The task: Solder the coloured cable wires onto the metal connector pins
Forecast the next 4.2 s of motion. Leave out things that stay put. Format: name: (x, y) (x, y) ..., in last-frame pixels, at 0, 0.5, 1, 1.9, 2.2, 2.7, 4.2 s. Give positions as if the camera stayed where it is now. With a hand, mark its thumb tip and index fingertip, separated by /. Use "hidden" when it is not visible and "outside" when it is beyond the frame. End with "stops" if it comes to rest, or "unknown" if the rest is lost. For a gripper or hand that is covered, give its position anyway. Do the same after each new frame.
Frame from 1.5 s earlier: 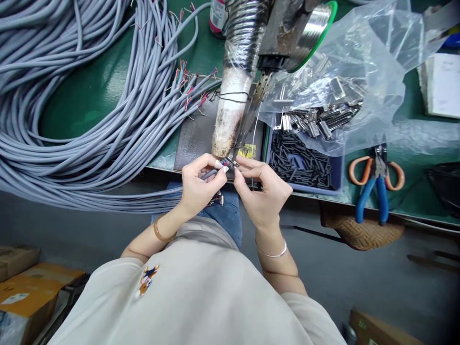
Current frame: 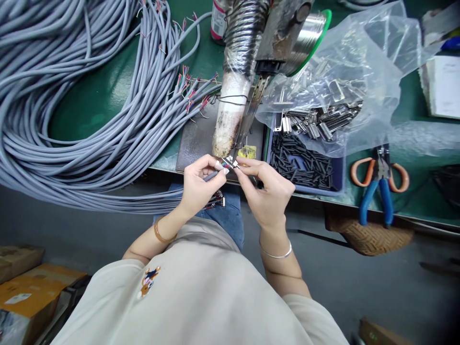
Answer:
grey cable with coloured wires: (211, 175) (215, 172) (216, 169) (208, 202) hidden hidden hidden
grey cable with coloured wires: hidden hidden hidden hidden hidden (171, 130) (211, 186)
metal pin connector: (230, 163) (231, 165) (233, 163) (222, 203) hidden hidden hidden
strand of solder wire: (248, 136) (252, 133) (253, 129) (308, 174) (289, 169) (283, 166) (266, 149)
left hand: (232, 171)/(221, 173) (235, 170)/(219, 171) (237, 169)/(221, 170) (223, 201)/(222, 203) (170, 133)/(167, 124) (168, 144)/(165, 128) (229, 186)/(228, 181)
right hand: (238, 171)/(236, 175) (241, 175)/(241, 175) (236, 172)/(237, 176) (353, 241)/(334, 216) (298, 213)/(287, 196) (295, 205)/(276, 193) (254, 181)/(248, 186)

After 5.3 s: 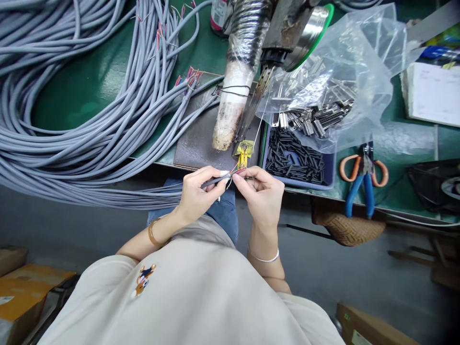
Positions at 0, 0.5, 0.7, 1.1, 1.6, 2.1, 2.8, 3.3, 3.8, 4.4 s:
strand of solder wire: (256, 138) (252, 145) (251, 148) (255, 153) (254, 153) (254, 150) (257, 147) (258, 147) (257, 143) (252, 144)
left hand: (227, 180)/(227, 181) (233, 180)/(227, 177) (228, 181)/(223, 176) (226, 176)/(223, 176) (233, 183)/(222, 177) (235, 185)/(220, 181) (238, 190)/(224, 184) (239, 190)/(222, 184) (235, 191)/(220, 188) (224, 191)/(215, 191)
right hand: (233, 175)/(235, 180) (229, 181)/(225, 185) (223, 187)/(220, 188) (223, 189)/(222, 192) (229, 186)/(226, 182) (234, 185)/(230, 185) (246, 176)/(241, 183) (233, 180)/(232, 188) (235, 178)/(233, 179) (227, 185)/(224, 187)

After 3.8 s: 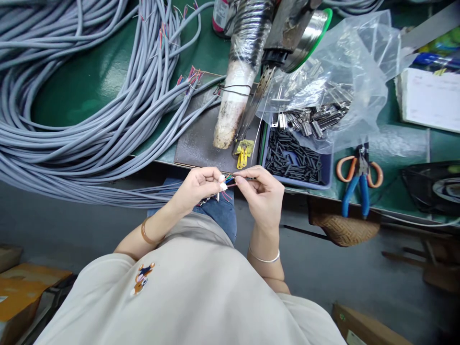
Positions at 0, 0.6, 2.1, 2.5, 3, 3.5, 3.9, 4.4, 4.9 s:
grey cable with coloured wires: (217, 181) (216, 185) (211, 184) (210, 184) (191, 185) (189, 190) (199, 188) (212, 181) (191, 185)
strand of solder wire: (257, 142) (252, 143) (255, 143) (255, 145) (258, 152) (257, 160) (255, 159) (256, 149) (261, 164)
left hand: (235, 188)/(220, 186) (224, 189)/(215, 189) (232, 186)/(221, 182) (234, 187)/(223, 181) (197, 186)/(187, 189) (193, 192)/(184, 192) (204, 187)/(196, 187) (231, 188)/(218, 182) (203, 191)/(193, 192)
right hand: (235, 176)/(232, 177) (227, 183)/(224, 184) (239, 178)/(233, 173) (236, 182)/(231, 178) (261, 184)/(251, 178) (244, 194)/(236, 186) (235, 191)/(228, 187) (225, 183)/(223, 178) (255, 198)/(250, 191)

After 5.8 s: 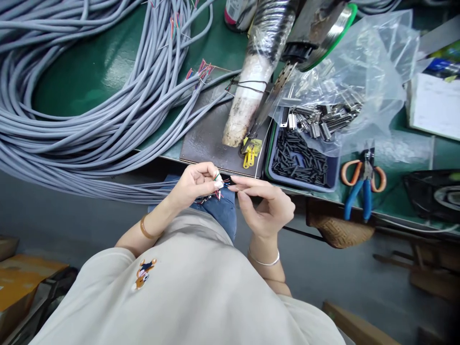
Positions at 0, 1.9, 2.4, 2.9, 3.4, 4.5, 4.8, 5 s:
grey cable with coloured wires: (214, 180) (246, 200) (210, 172) (234, 174) (232, 171) (223, 164) stops
metal pin connector: hidden hidden (320, 131) (319, 177) (269, 168) (251, 157) stops
strand of solder wire: (259, 156) hidden hidden (336, 148) (292, 141) (274, 130) stops
left hand: (229, 189)/(214, 183) (254, 208)/(243, 203) (223, 167)/(212, 165) (253, 185)/(235, 177) (252, 179)/(233, 175) (244, 163)/(233, 163) stops
right hand: (235, 191)/(239, 193) (344, 135)/(341, 137) (322, 134)/(326, 136) (318, 185)/(330, 190) (272, 176)/(278, 183) (248, 168)/(251, 170) stops

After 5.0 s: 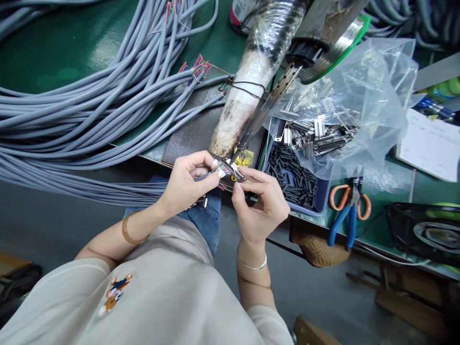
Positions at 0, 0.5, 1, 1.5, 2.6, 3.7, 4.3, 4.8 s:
metal pin connector: (236, 172) (237, 169) (233, 170) (232, 170) (230, 171) (229, 170) (230, 178) (228, 180)
strand of solder wire: (267, 146) (264, 144) (265, 144) (262, 146) (266, 147) (264, 147) (265, 159) (264, 157)
left hand: (229, 177)/(216, 174) (227, 173)/(215, 175) (226, 173)/(213, 176) (229, 172)/(213, 174) (224, 177)/(214, 178) (222, 176)/(215, 178) (220, 183)/(215, 177) (225, 191)/(215, 182)
right hand: (234, 183)/(235, 187) (232, 179)/(233, 181) (230, 182)/(232, 183) (231, 180)/(231, 181) (231, 181)/(234, 186) (229, 184)/(230, 186) (234, 192)/(238, 194) (232, 189)/(235, 193)

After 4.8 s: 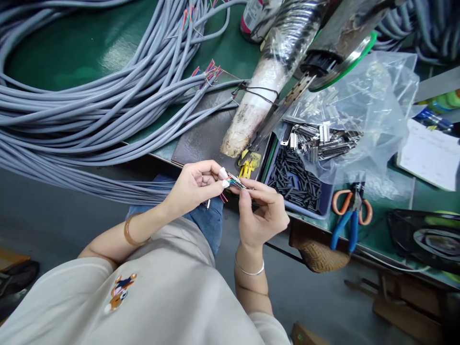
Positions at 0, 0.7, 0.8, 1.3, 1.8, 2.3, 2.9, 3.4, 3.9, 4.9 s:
metal pin connector: (236, 180) (236, 176) (241, 178) (239, 171) (243, 169) (240, 169) (237, 170) (236, 173) (235, 174) (243, 166)
strand of solder wire: (273, 159) (277, 168) (272, 160) (274, 151) (273, 149) (273, 148) (272, 149) (273, 153) (272, 154) (272, 145)
left hand: (235, 191)/(225, 182) (242, 189)/(222, 179) (240, 187)/(221, 179) (235, 178)/(225, 176) (235, 171)/(227, 172) (235, 174)/(227, 172) (234, 174)/(226, 173) (222, 190)/(227, 179) (237, 190)/(225, 182) (239, 168)/(228, 172)
right hand: (240, 190)/(244, 194) (269, 192)/(275, 197) (247, 190)/(251, 194) (240, 185)/(241, 188) (241, 178)/(244, 183) (241, 180)/(243, 185) (235, 180)/(239, 185) (242, 181)/(244, 188) (241, 183)/(243, 189) (239, 172)/(242, 178)

